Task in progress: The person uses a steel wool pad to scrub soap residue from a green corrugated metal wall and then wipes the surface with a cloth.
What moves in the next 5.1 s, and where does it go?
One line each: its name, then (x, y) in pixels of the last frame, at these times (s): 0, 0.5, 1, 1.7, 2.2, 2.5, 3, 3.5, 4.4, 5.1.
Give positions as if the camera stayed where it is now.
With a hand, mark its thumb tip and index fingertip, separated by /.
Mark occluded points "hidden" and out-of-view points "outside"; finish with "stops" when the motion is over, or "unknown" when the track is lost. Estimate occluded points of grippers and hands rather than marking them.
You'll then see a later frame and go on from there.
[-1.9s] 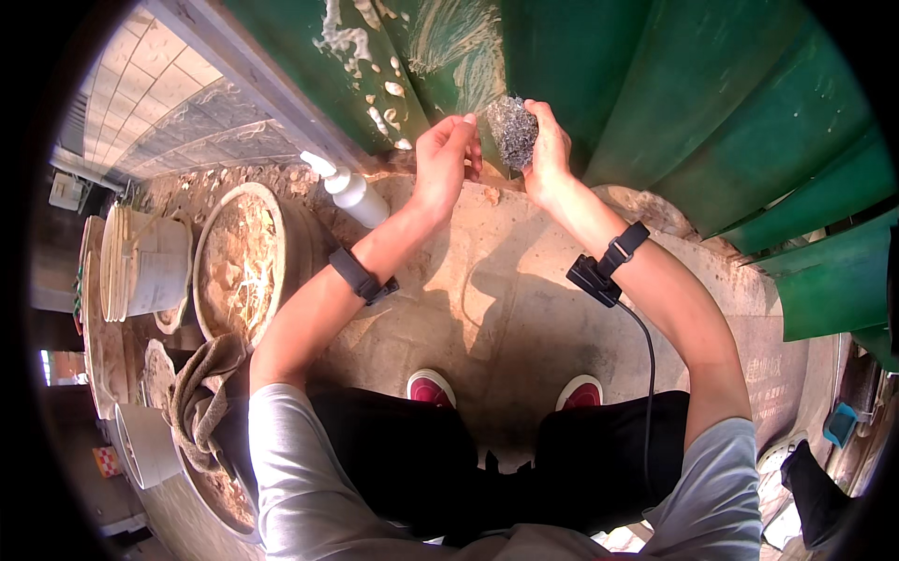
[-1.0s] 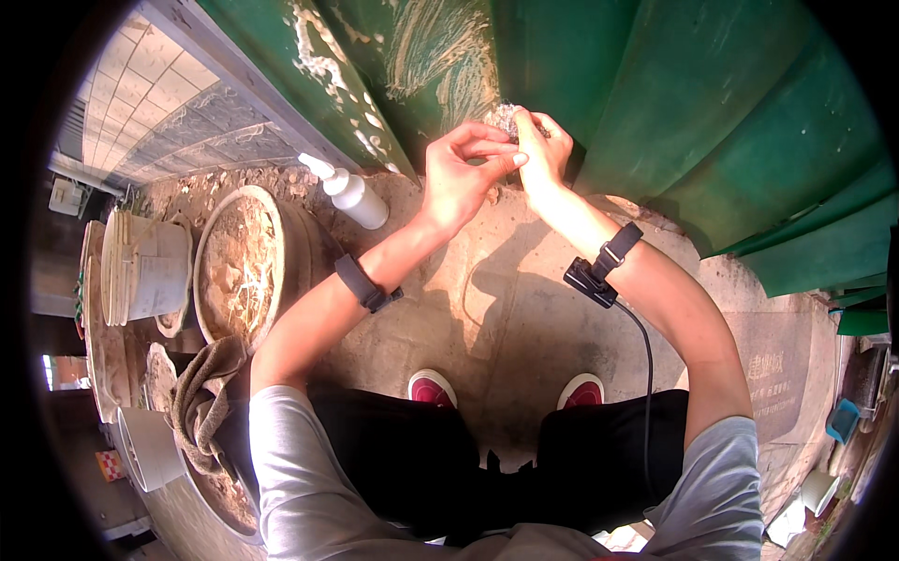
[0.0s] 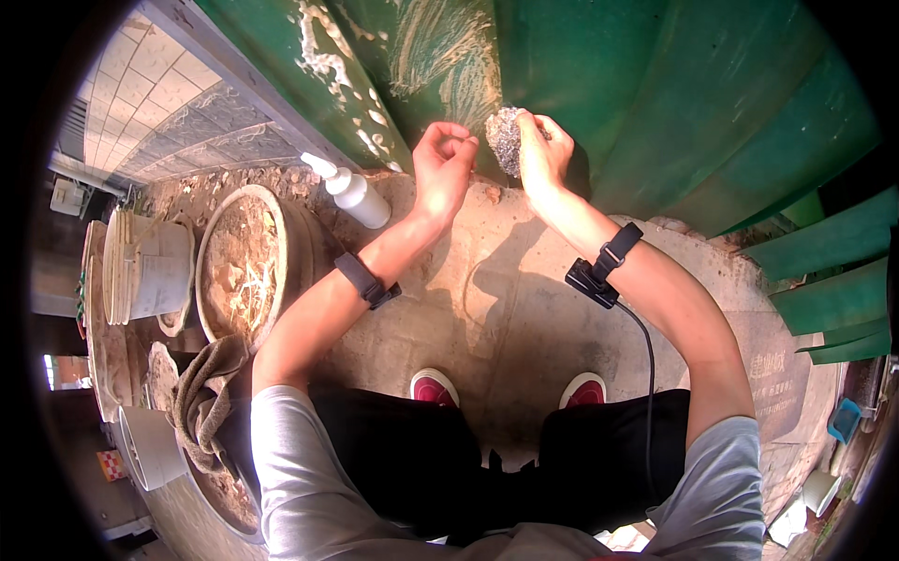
steel wool pad: (506, 139) (506, 141) (502, 136) (562, 13) (484, 38) (452, 164) (497, 80) (462, 137) (498, 129) (498, 146)
green curtain strip: (441, 67) (441, 67) (441, 67) (436, 65) (457, 108) (463, 85) (453, 79) (437, 65) (451, 78) (442, 80)
left hand: (473, 144)/(467, 133) (480, 145)/(472, 137) (496, 145)/(494, 149) (416, 118)/(403, 100) (457, 187)/(463, 166) (464, 186)/(470, 172) (476, 197)/(492, 182) (481, 205)/(496, 185) (484, 201)/(497, 180) (476, 199)/(485, 176)
right hand: (522, 111)/(514, 124) (522, 114)/(517, 124) (513, 114)/(513, 122) outside (482, 47)/(482, 25) (466, 166)/(459, 153) (481, 80)/(490, 65) (467, 123)/(469, 108) (487, 136)/(488, 119) (491, 146)/(491, 130)

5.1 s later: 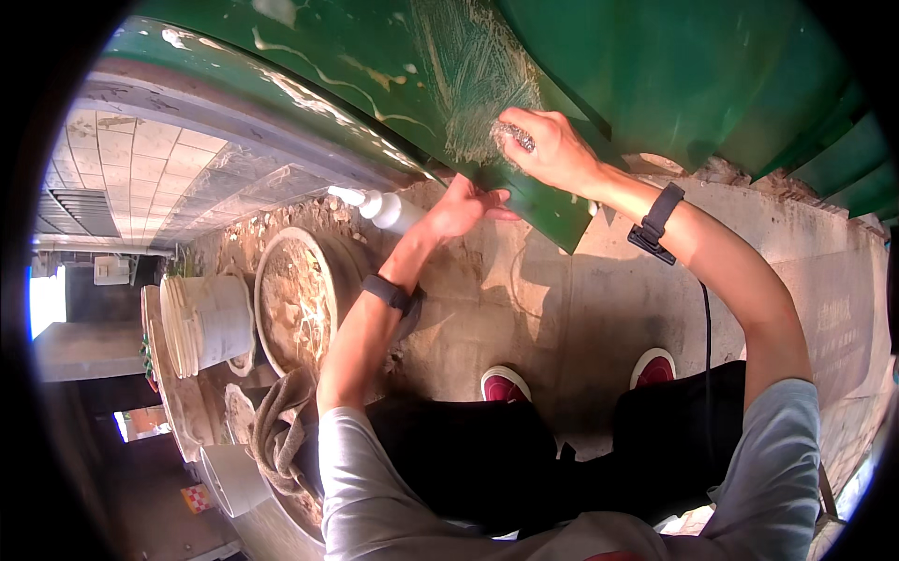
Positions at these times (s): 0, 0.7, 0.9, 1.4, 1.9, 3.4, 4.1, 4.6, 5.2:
steel wool pad: (513, 137) (545, 89) (538, 101) (499, 127) (488, 123) (476, 84) (503, 89) (453, 116) (507, 43)
green curtain strip: (435, 87) (454, 85) (459, 80) (436, 85) (428, 76) (431, 39) (426, 53) (415, 41) (412, 43)
left hand: (507, 194)/(512, 168) (511, 195)/(518, 171) (513, 195)/(521, 171) (502, 200)/(509, 175) (508, 201)/(517, 183) (492, 168)/(477, 120) (505, 177)/(494, 130) (504, 183)/(498, 145) (495, 172)/(482, 119)
right hand: (505, 139)/(501, 122) (541, 89)/(543, 75) (524, 107)/(523, 93) (501, 126)/(498, 110) (482, 122)/(476, 106) (467, 83)/(469, 70) (496, 87)/(493, 69) (457, 97)/(451, 76) (496, 37)/(498, 26)

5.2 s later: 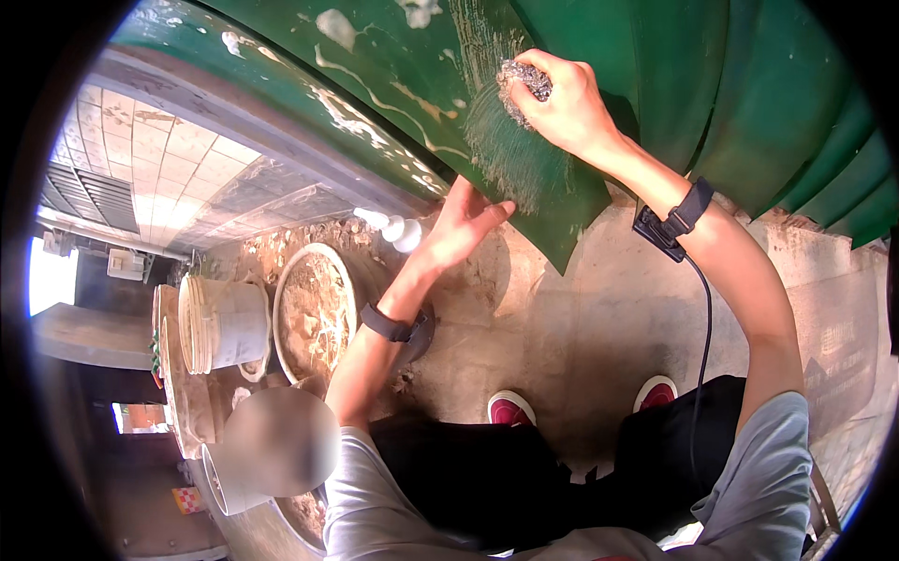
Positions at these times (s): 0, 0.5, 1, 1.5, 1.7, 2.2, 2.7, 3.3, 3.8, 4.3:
steel wool pad: (524, 86) (485, 109) (515, 89) (514, 96) (516, 93) (515, 94) (466, 150) (402, 277) (312, 444) (287, 473)
gray-brown cloth: (288, 431) (288, 431) (288, 431) (288, 431) (288, 431) (288, 431) (288, 431) (295, 420) (214, 449) (109, 468)
green curtain strip: (449, 91) (414, 68) (412, 91) (418, 101) (413, 104) (415, 101) (326, 85) stops
left hand: (511, 202)/(501, 154) (501, 184)/(488, 144) (505, 179)/(493, 135) (503, 180)/(490, 137) (502, 180)/(489, 138) (502, 178)/(493, 139) (452, 245)/(447, 219) (270, 433)/(261, 415) (105, 463)/(92, 455) unknown
right hand: (515, 79)/(517, 69) (482, 97)/(483, 82) (505, 85)/(506, 71) (504, 94)/(503, 78) (507, 87)/(509, 71) (510, 88)/(512, 73) (453, 138)/(456, 128) (393, 269)/(390, 253) (310, 440)/(306, 413) (290, 473)/(280, 434)

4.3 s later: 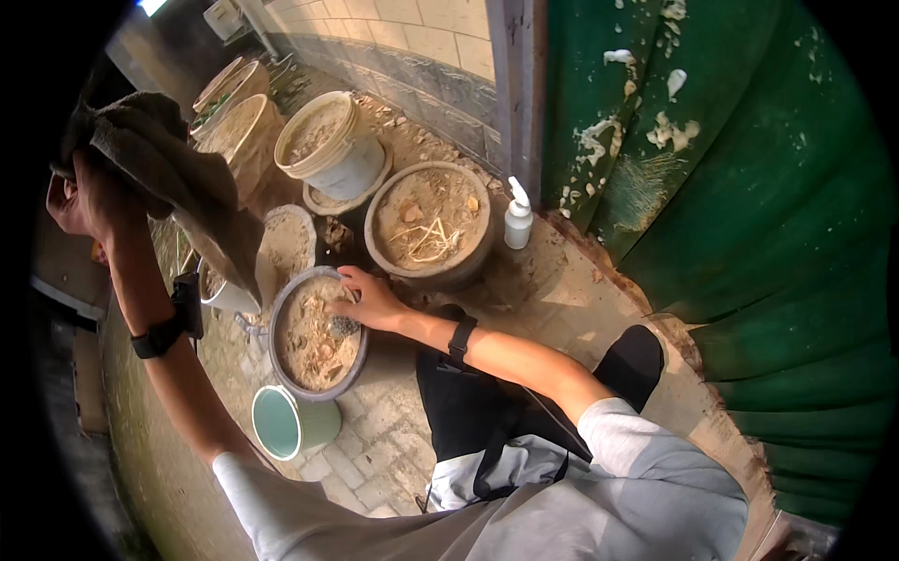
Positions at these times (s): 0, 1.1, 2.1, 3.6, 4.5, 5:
gray-brown cloth: (176, 175) (787, 260) (762, 97) (718, 104) (692, 182) (658, 137)
green curtain strip: (681, 119) (641, 77) (673, 165) (639, 173) (648, 211) (636, 209)
left hand: (93, 125)/(92, 124) (612, 158)/(604, 123) (644, 152)/(648, 152) (589, 246)/(592, 243) (601, 248)/(608, 252) (603, 244)/(614, 238)
right hand: (338, 304)/(346, 268) (812, 269)/(800, 238) (705, 41)/(706, 30) (719, 61)/(733, 52) (712, 135)/(721, 122) (636, 90)/(642, 67)

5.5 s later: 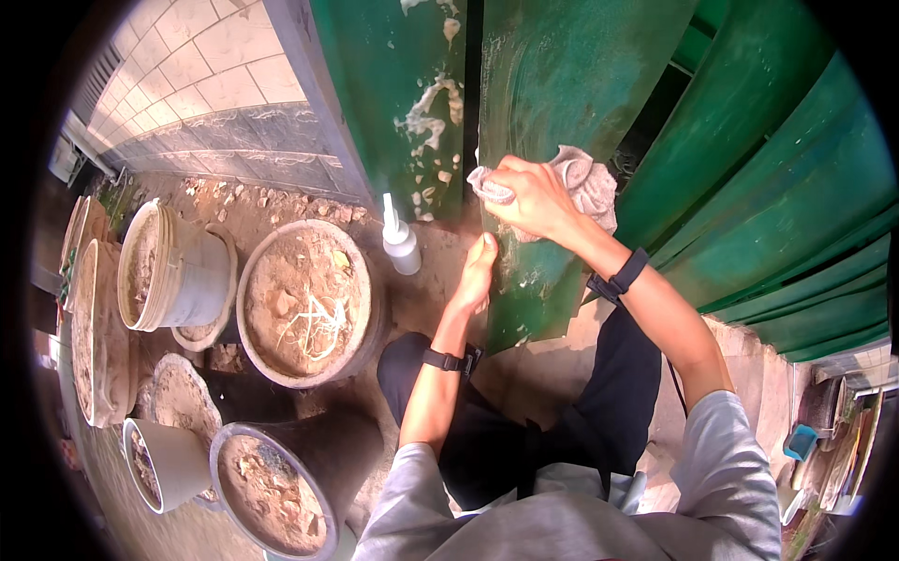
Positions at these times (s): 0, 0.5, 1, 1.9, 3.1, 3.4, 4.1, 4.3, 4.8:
gray-brown cloth: (579, 187) (583, 139) (553, 221) (519, 236) (507, 255) (535, 278) (523, 281) (525, 230) (648, 79)
green curtain strip: (555, 119) (514, 152) (526, 128) (524, 139) (484, 129) (499, 125) (490, 100) (487, 72) (497, 126)
left hand: (490, 231)/(510, 226) (484, 224)/(505, 219) (462, 216)/(487, 210) (505, 237)/(497, 217) (457, 224)/(489, 216) (481, 225)/(511, 216) (463, 235)/(483, 224) (473, 238)/(501, 217) (477, 217)/(488, 206)
right hand: (499, 200)/(495, 181) (545, 44)/(543, 17) (516, 217)/(510, 199) (518, 218)/(529, 211) (510, 254)/(515, 222) (540, 257)/(542, 243) (523, 248)/(518, 235) (543, 213)/(537, 197) outside

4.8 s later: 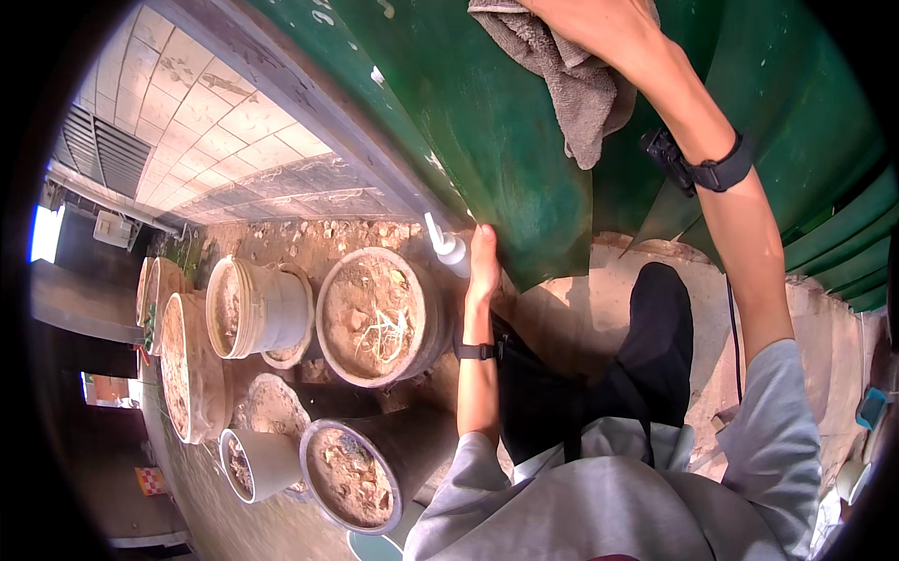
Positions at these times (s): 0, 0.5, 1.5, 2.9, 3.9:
gray-brown cloth: (576, 77) (542, 183) outside hidden outside
green curtain strip: (499, 140) (489, 127) (535, 67) (566, 52) (520, 40)
left hand: (498, 225)/(511, 211) (498, 223)/(496, 213) (527, 221)/(523, 198) (523, 179)/(519, 145) (501, 131)/(470, 96)
right hand: outside (545, 172)/(513, 154) unknown

